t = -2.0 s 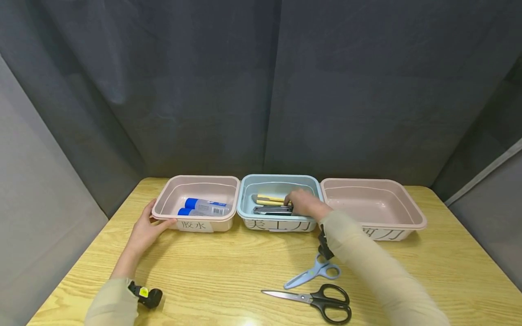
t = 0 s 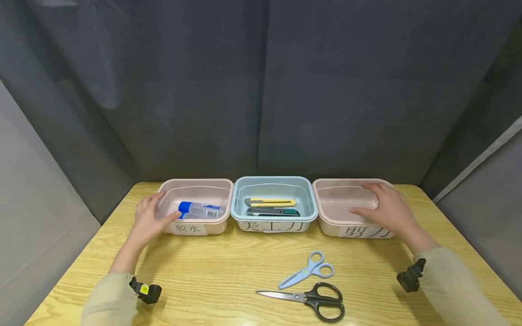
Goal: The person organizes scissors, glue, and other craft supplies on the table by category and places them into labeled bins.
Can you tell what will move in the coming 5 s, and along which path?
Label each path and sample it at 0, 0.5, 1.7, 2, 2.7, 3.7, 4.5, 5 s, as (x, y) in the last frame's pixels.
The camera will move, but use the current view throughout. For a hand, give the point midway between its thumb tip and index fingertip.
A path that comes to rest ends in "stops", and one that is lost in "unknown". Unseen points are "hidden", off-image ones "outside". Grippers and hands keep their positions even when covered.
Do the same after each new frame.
light blue scissors: (309, 270) (309, 270) (309, 270) (309, 270) (309, 270) (316, 263) (334, 244) (355, 223)
left hand: (183, 200) (207, 203) (266, 223) (277, 228) (301, 274) (305, 266) (322, 249) (341, 228)
right hand: (362, 196) (382, 202) (393, 209) (396, 212) (402, 212) stops

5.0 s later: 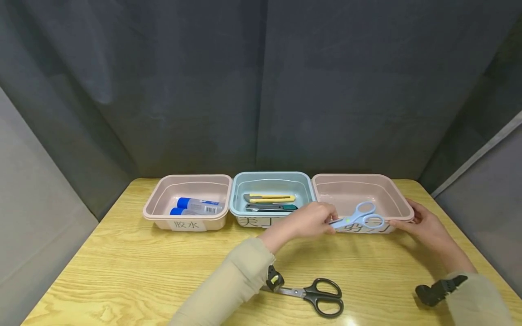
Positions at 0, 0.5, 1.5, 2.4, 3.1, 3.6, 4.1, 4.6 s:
light blue scissors: (354, 219) (364, 197) (348, 201) (348, 209) stops
left hand: (341, 224) (351, 204) (342, 203) (343, 201) (340, 212) (322, 236) (301, 274) (287, 287)

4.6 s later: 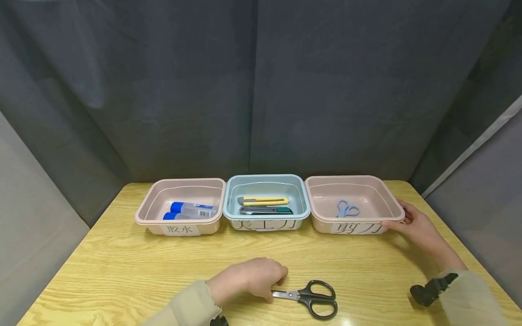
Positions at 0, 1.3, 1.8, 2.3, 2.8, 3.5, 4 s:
black-handled scissors: (301, 296) (314, 255) (331, 235) (346, 216) (354, 201) (349, 206) (347, 211)
left hand: (281, 289) (295, 247) (310, 228) (323, 210) (333, 200) (334, 199) (339, 205)

